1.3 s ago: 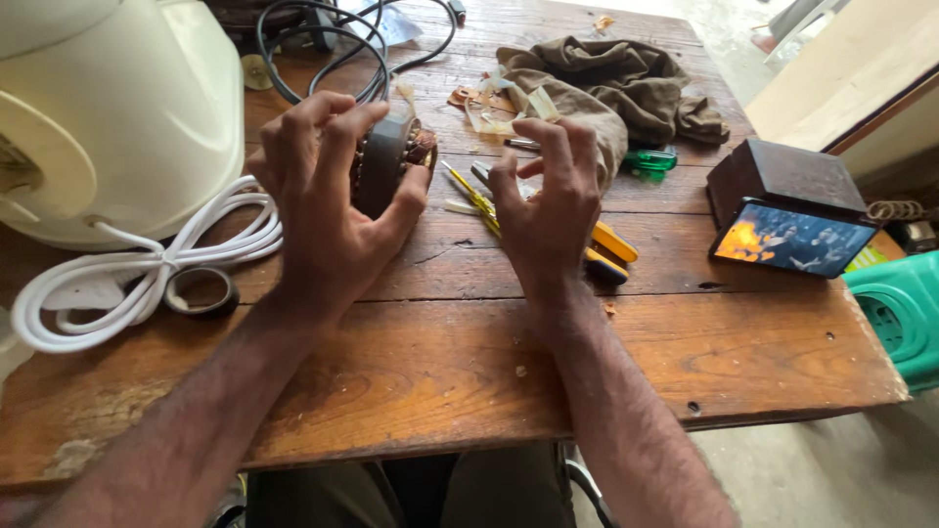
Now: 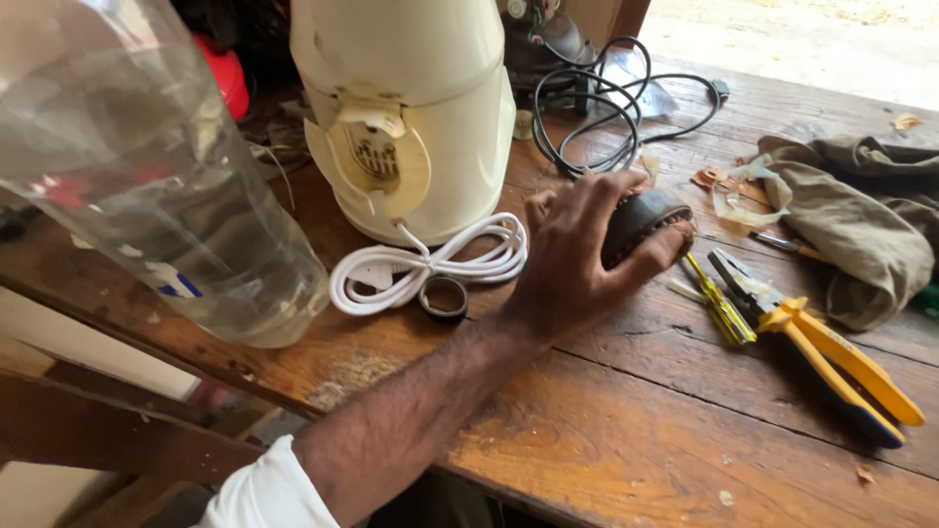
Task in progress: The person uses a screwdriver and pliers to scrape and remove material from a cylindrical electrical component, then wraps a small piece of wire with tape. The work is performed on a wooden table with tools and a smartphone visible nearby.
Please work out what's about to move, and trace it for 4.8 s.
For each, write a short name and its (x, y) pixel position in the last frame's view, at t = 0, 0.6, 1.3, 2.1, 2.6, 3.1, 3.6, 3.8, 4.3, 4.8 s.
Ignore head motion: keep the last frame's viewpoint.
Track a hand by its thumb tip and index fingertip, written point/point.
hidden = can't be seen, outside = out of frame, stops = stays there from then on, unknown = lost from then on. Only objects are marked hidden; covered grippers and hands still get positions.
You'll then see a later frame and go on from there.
cylindrical motor stator with copper windings: (646, 227) (642, 234) (650, 236) (668, 226) (656, 227) (662, 231) (658, 229) (653, 223) (638, 218) (632, 216)
yellow screwdriver: (719, 301) (719, 301) (718, 273) (759, 298) (737, 295) (723, 297) (718, 295) (719, 292) (740, 298) (736, 289)
left hand: (671, 239)/(644, 176) (655, 272)/(656, 168) (652, 291)/(655, 184) (675, 276)/(672, 184) (676, 277)/(662, 179) (666, 285)/(668, 175) (666, 284)/(669, 173) (660, 280)/(657, 162) (644, 275)/(645, 164) (642, 272)/(636, 162)
right hand: (652, 357)/(673, 348) (713, 282)/(735, 272) (713, 279)/(731, 269) (732, 284)/(744, 275) (713, 296)/(725, 281) (693, 298)/(704, 283) (693, 291)/(701, 271) (694, 290)/(697, 267) (688, 281)/(688, 265) (690, 278)/(700, 268)

